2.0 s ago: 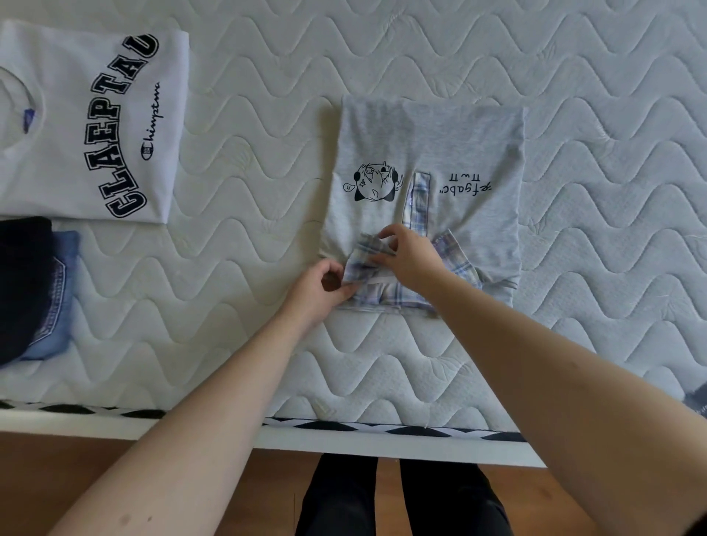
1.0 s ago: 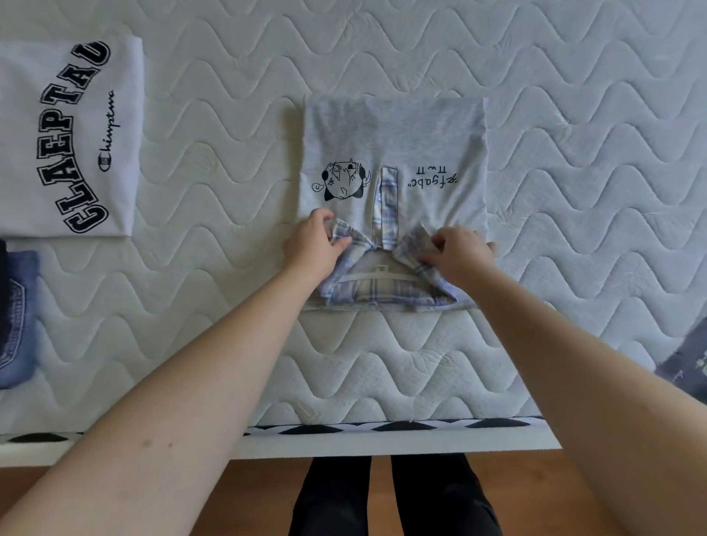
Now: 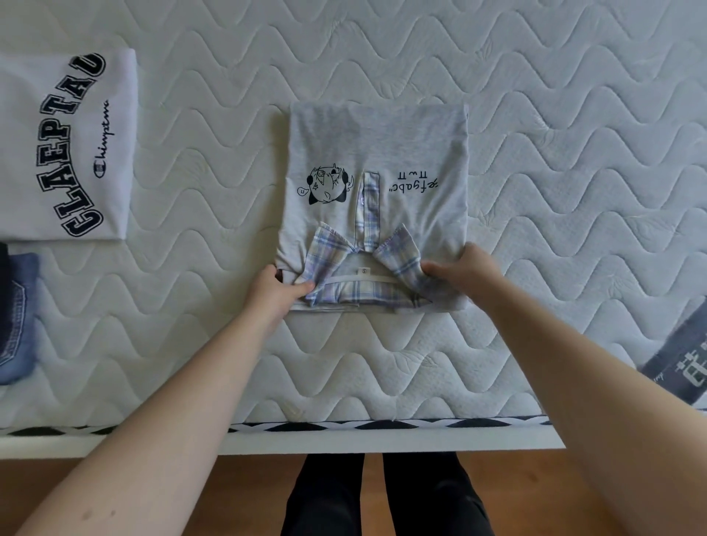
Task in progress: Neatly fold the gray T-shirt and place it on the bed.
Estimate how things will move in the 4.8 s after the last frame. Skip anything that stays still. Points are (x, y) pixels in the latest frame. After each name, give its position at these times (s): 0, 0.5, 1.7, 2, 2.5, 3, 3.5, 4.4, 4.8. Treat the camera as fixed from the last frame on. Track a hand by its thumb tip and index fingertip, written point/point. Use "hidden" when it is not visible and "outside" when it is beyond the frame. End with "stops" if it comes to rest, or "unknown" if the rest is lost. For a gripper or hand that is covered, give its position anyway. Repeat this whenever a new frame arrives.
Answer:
gray T-shirt with plaid collar: (373, 206) (368, 216) (357, 230) (357, 233) (300, 288) outside outside outside outside
left hand: (316, 285)/(292, 275) (288, 278)/(264, 272) (302, 291)/(301, 286) (294, 282)/(303, 279) (164, 318)/(171, 299) outside outside outside outside
right hand: (417, 263)/(449, 260) (402, 304)/(413, 300) (380, 174)/(396, 171) (378, 185)/(385, 172) (390, 236)/(392, 227) outside/(256, 510) unknown

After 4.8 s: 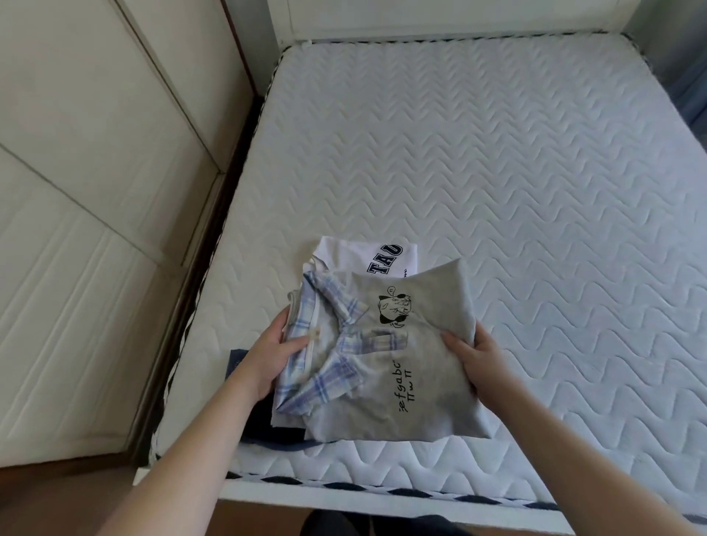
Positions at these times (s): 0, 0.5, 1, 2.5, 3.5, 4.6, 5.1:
gray T-shirt with plaid collar: (383, 349) (363, 289) (360, 280) (361, 292) (362, 285) (397, 288) (447, 351)
white T-shirt with black lettering: (367, 260) (367, 260) (367, 260) (367, 260) (359, 331) (405, 344) (441, 431)
left hand: (311, 338)/(305, 306) (315, 281)/(313, 259) (318, 274)/(312, 267) (324, 255)/(318, 251) (321, 284)/(316, 286) (356, 275)/(359, 264) (399, 323)/(404, 311)
right hand: (441, 332)/(443, 315) (403, 282)/(406, 268) (396, 269)/(408, 260) (404, 251)/(404, 249) (390, 274)/(407, 279) (443, 286)/(448, 272) (509, 368)/(516, 353)

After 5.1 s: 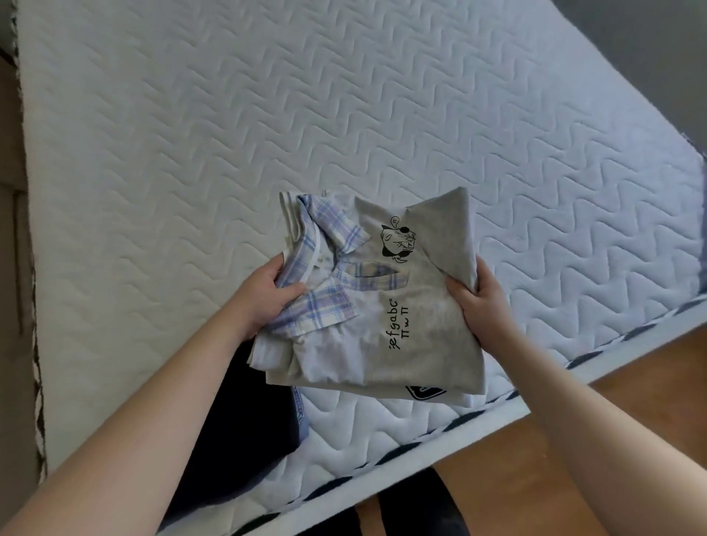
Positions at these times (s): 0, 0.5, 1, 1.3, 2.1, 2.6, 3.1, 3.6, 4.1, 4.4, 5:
gray T-shirt with plaid collar: (376, 291) (634, 441) outside outside outside outside outside outside (681, 207) (685, 204) outside
white T-shirt with black lettering: (403, 392) outside outside outside outside outside outside outside (671, 135) (661, 137) outside
left hand: (305, 284)/(304, 266) (505, 365)/(525, 326) outside outside outside outside outside (671, 149)/(674, 138) (663, 190)/(637, 178) (683, 247)/(643, 261) outside/(697, 230)
right hand: (450, 277)/(451, 255) outside outside outside outside outside outside outside outside outside outside

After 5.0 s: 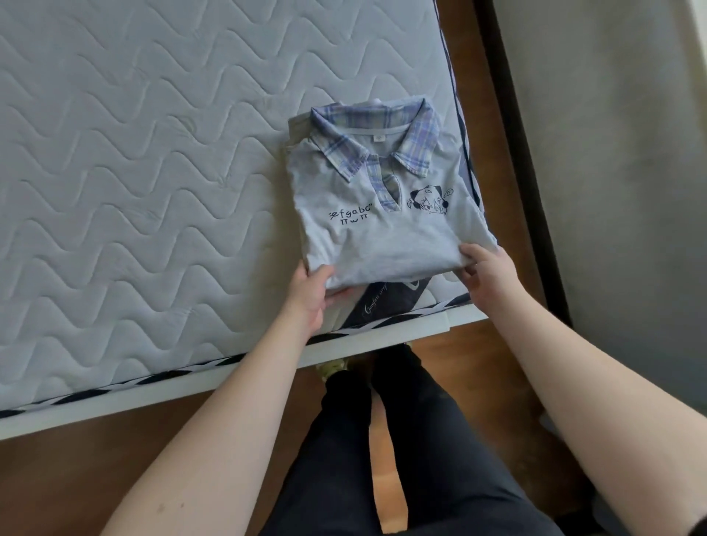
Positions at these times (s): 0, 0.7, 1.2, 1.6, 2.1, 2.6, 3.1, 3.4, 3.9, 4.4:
gray T-shirt with plaid collar: (387, 199) (374, 205) (379, 208) (374, 212) (369, 231) (369, 243) (368, 251) (366, 255) (366, 253) (366, 247)
white T-shirt with black lettering: (381, 204) (305, 258) stops
left hand: (336, 268)/(329, 252) (328, 293)/(321, 286) (317, 297)/(305, 292) (323, 283)/(312, 278) (312, 215)/(298, 217) (308, 166)/(300, 142) (312, 148)/(289, 116) (312, 141)/(288, 138) (327, 139)/(318, 138) (327, 143)/(316, 132)
right hand: (458, 247)/(467, 241) (443, 265)/(448, 264) (448, 277)/(452, 276) (448, 277)/(455, 282) (437, 187)/(457, 173) (436, 151)/(447, 140) (433, 134)/(428, 116) (443, 121)/(449, 131) (417, 135)/(427, 132) (424, 126)/(436, 122)

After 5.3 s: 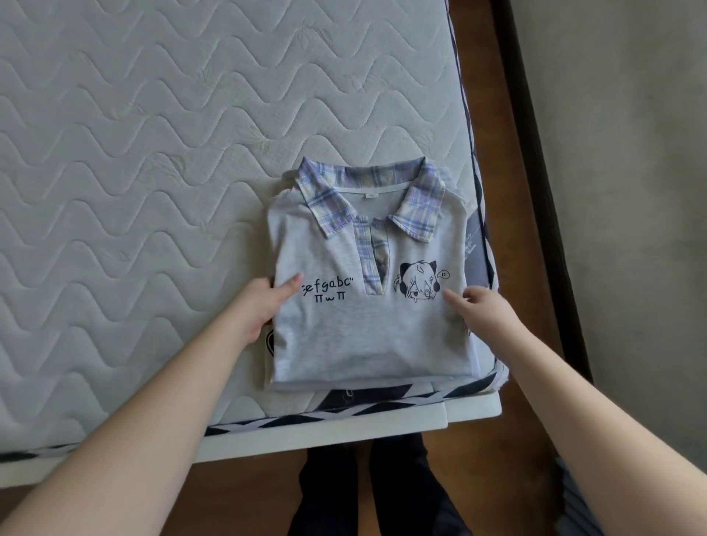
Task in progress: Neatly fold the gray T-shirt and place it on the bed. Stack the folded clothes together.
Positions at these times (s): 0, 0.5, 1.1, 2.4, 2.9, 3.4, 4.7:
gray T-shirt with plaid collar: (370, 276) (375, 270) (373, 282) (348, 289) stops
left hand: (302, 278)/(301, 286) (306, 358)/(296, 358) (261, 504)/(260, 446) unknown
right hand: (442, 289)/(455, 312) (453, 354)/(462, 360) (412, 487)/(427, 434) unknown

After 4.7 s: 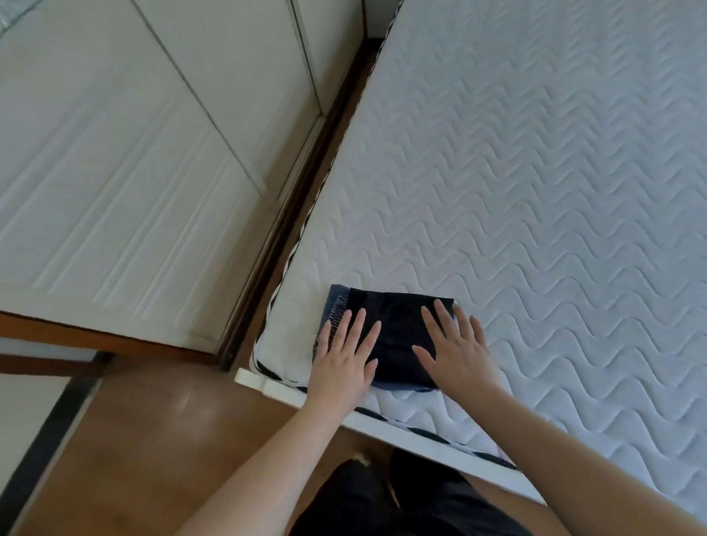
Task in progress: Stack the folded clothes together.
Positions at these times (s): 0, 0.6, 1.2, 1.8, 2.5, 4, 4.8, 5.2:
stack of folded black pants and blue jeans: (389, 337) (389, 337) (387, 337) (388, 338) (439, 342) outside hidden outside
left hand: (373, 359)/(372, 319) (365, 328)/(354, 290) (362, 321)/(347, 318) (356, 336)/(347, 316) (385, 320)/(381, 279) outside unknown
right hand: (416, 341)/(428, 302) (428, 334)/(458, 312) (425, 339)/(437, 335) (427, 341)/(440, 329) (526, 378)/(570, 364) unknown

